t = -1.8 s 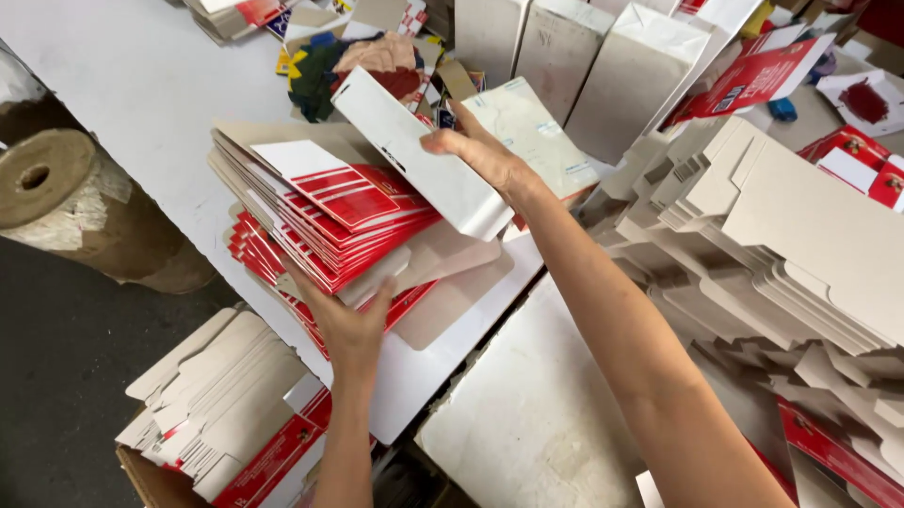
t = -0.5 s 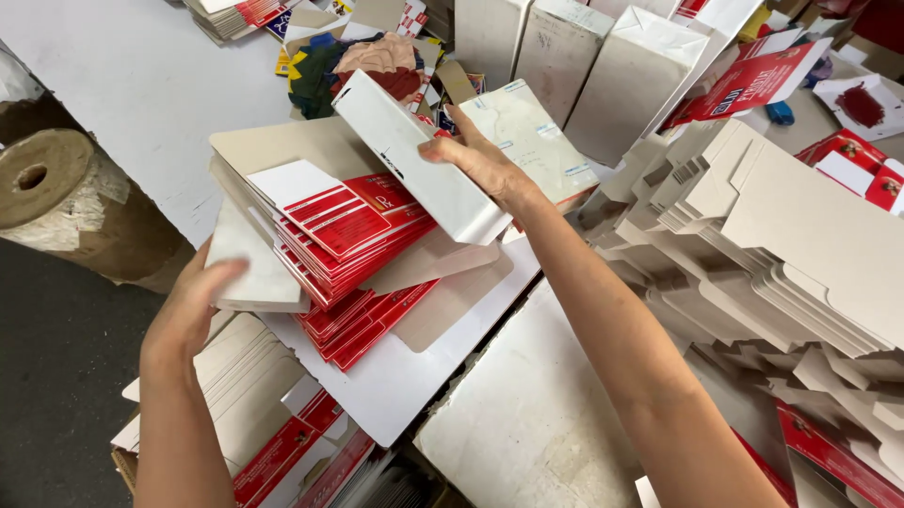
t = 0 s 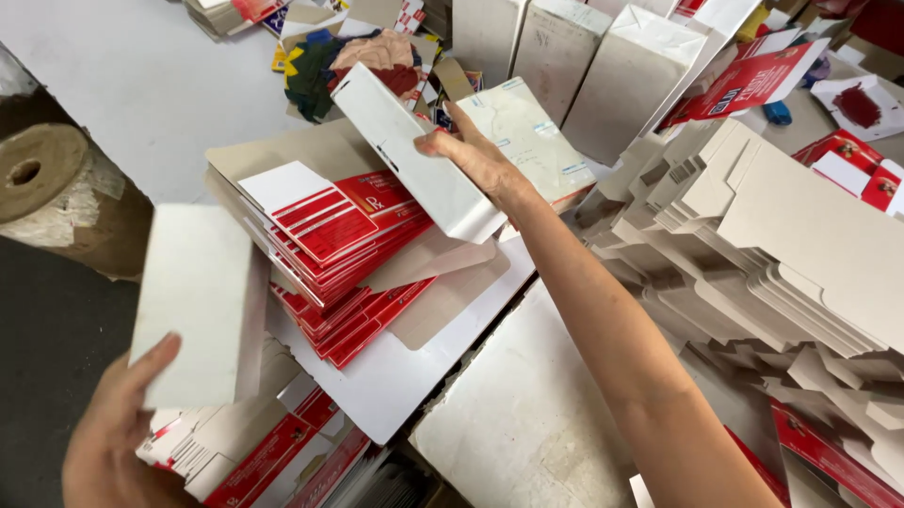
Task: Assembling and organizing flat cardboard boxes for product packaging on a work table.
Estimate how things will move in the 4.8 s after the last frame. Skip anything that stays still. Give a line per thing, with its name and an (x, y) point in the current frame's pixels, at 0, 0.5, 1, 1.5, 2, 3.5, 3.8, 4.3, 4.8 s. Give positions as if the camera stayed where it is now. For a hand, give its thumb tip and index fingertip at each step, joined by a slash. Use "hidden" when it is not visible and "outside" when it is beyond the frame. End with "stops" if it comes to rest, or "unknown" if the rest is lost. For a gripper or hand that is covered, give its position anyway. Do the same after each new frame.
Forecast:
white wrapped block: (198, 303) (158, 220) (309, 210) (307, 199) (337, 205) stops
left hand: (173, 341)/(181, 341) (130, 298)/(157, 274) (307, 239)/(266, 205) (316, 238)/(262, 207) (485, 277)/(476, 242) (704, 438)/(705, 420) (693, 430)/(696, 413) (696, 439)/(678, 410) (655, 448)/(654, 429)
right hand: (426, 149)/(454, 104) (422, 143)/(454, 97) (400, 191)/(408, 90) (434, 253)/(454, 166) (626, 450)/(636, 390) outside outside outside outside

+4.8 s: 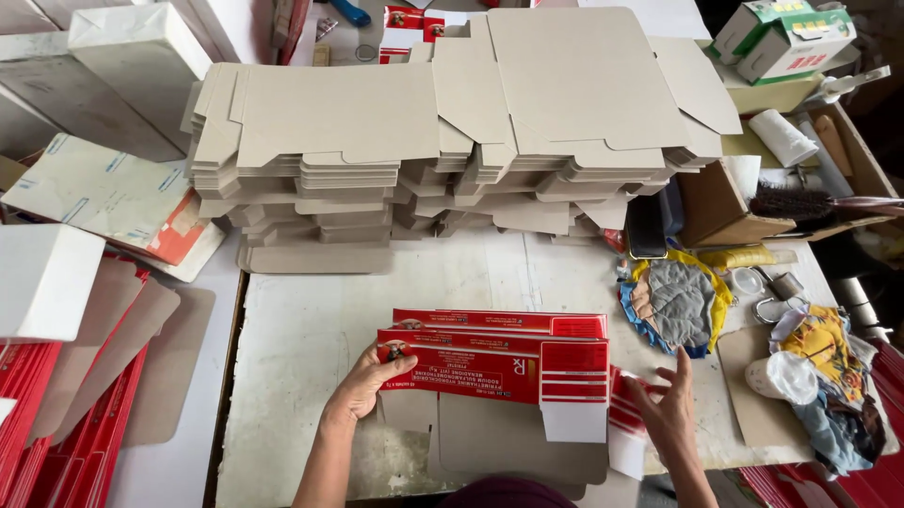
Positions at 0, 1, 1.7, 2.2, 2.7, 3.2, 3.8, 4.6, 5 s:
small bunch of folded red cartons: (497, 381) (471, 407) (442, 358) (478, 316) (471, 338) (482, 371) (451, 345) (458, 378) (478, 396)
left hand: (413, 359)/(412, 342) (358, 393)/(365, 357) (374, 358)/(354, 339) (417, 403)/(324, 314) (459, 356)/(443, 317) (476, 388)/(460, 375) (380, 397)/(353, 325) (394, 423)/(331, 330) (373, 379)/(370, 369)
right hand: (632, 379)/(686, 344) (548, 321)/(546, 268) (522, 414)/(503, 281) (522, 340)/(505, 256) (499, 339)/(479, 259) (481, 351)/(471, 295) (551, 364)/(527, 271) (541, 366)/(546, 292) (550, 359)/(561, 306)

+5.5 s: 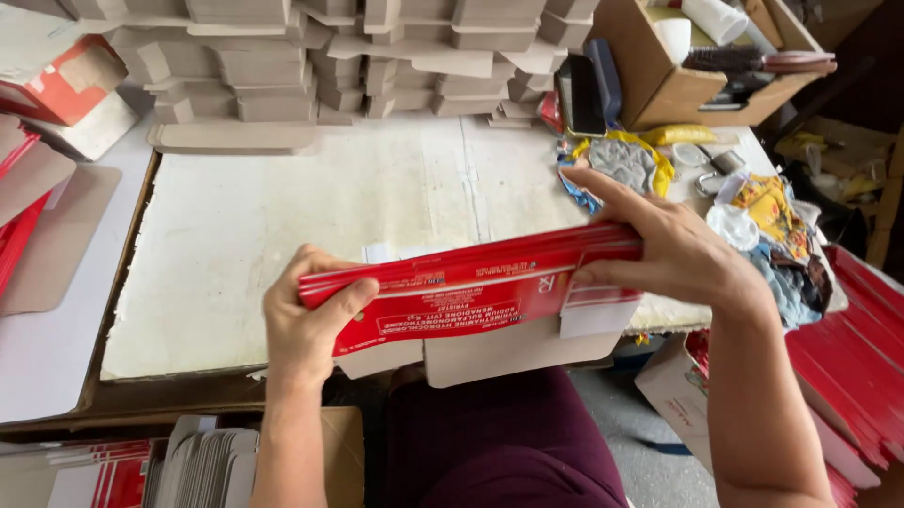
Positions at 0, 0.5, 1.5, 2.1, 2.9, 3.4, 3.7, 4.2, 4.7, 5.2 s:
small bunch of folded red cartons: (473, 296) (537, 313) (473, 286) (470, 282) (470, 283) (475, 285) (477, 284) (478, 282) stops
left hand: (374, 282)/(360, 283) (459, 275)/(448, 278) (461, 218)/(447, 229) (462, 217)/(445, 230) (462, 217)/(446, 227) (467, 220)/(450, 225) (467, 220)/(452, 224) (468, 219)/(452, 222) (467, 219)/(452, 223) (305, 269)/(300, 249)
right hand: (573, 264)/(579, 158) (471, 236)/(464, 199) (477, 213)/(477, 164) (477, 212)/(478, 166) (479, 211)/(483, 164) (481, 214)/(481, 169) (482, 214)/(480, 171) (484, 211)/(480, 175) (484, 212)/(481, 173) (476, 216)/(478, 173)

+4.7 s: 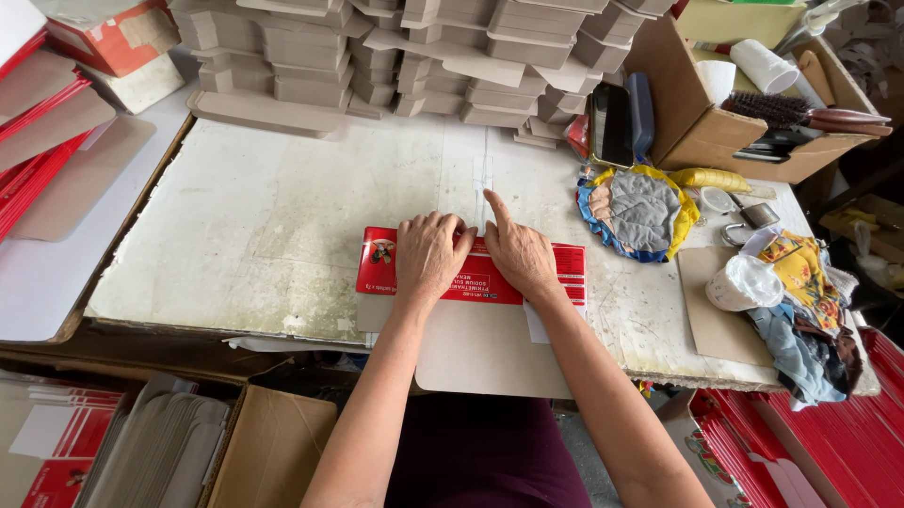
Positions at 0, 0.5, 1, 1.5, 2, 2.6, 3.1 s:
small bunch of folded red cartons: (475, 294) (477, 291) (491, 276) (491, 270) stops
stack of flat red carton blanks: (167, 444) (167, 444) (167, 444) outside outside outside outside
left hand: (472, 231)/(457, 233) (301, 247)/(301, 227) (107, 494)/(76, 481) outside/(77, 499) outside/(45, 493) (60, 496)/outside (151, 493)/(78, 473)
right hand: (490, 227)/(493, 188) (482, 230)/(491, 188) (503, 221)/(506, 193) (513, 219)/(512, 189) (507, 216)/(509, 189) (515, 210)/(512, 186) (511, 217)/(514, 199)

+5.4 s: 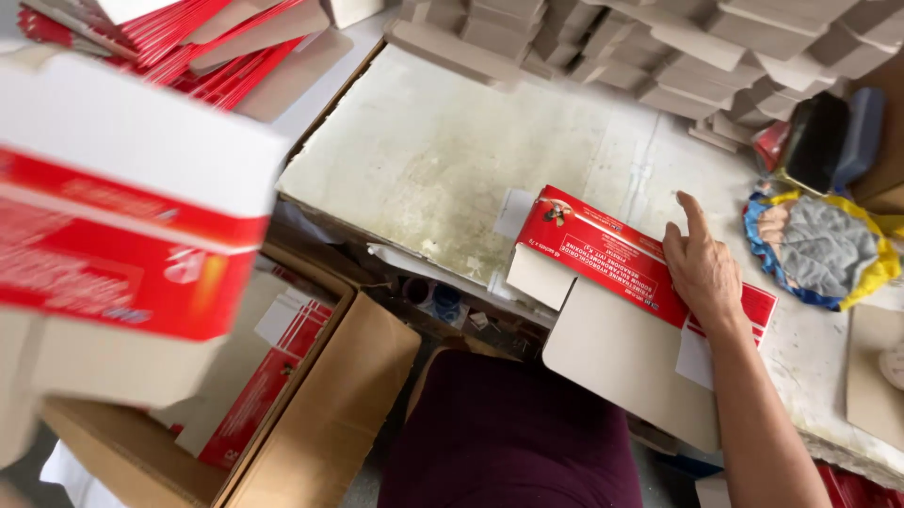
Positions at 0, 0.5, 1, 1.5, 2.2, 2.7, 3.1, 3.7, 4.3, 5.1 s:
small bunch of folded red cartons: (629, 289) (715, 356) (651, 311) (653, 315) (646, 301) (639, 299) (625, 302) (624, 303) (521, 261) (564, 228)
stack of flat red carton blanks: (120, 247) (404, 151) (424, 150) stops
single red and white carton blank: hidden hidden hidden (416, 152) (416, 152) (416, 152) (416, 152) (461, 152) (624, 316) (777, 354)
left hand: outside/(58, 364) (336, 170)/(331, 165) (558, 196)/(568, 155) (635, 253)/(634, 235) (628, 249)/(630, 238) (621, 252)/(634, 234) (613, 275)/(616, 259) (615, 277)/(622, 258) (603, 257)/(600, 235) (627, 244)/(618, 231)
right hand: (670, 231)/(682, 196) (745, 295)/(768, 263) (663, 248)/(689, 205) (665, 246)/(697, 204) (662, 245)/(692, 202) (655, 247)/(692, 201) (592, 219)/(630, 151) (592, 164)/(618, 88) (756, 317)/(826, 270) outside

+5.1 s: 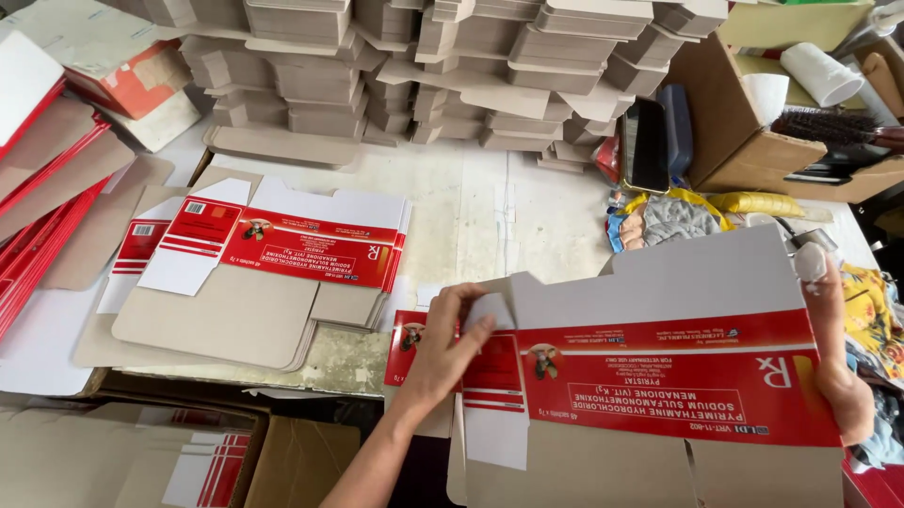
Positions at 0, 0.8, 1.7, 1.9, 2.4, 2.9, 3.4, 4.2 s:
single red and white carton blank: (650, 388) (544, 381) (511, 372) (502, 360) (503, 365) (517, 371) (525, 373) (511, 385)
left hand: (490, 320)/(484, 299) (417, 313)/(442, 274) (385, 302)/(422, 303) (418, 312)/(374, 261) (409, 328)/(378, 294) (438, 331)/(414, 286) (448, 318)/(397, 248) (496, 386)/(451, 308)
right hand: (828, 301)/(869, 212) (645, 309)/(661, 242) (601, 320)/(649, 257) (570, 318)/(599, 265) (574, 313)/(617, 254) (595, 345)/(665, 280) (606, 353)/(673, 290) (693, 333)/(718, 288)

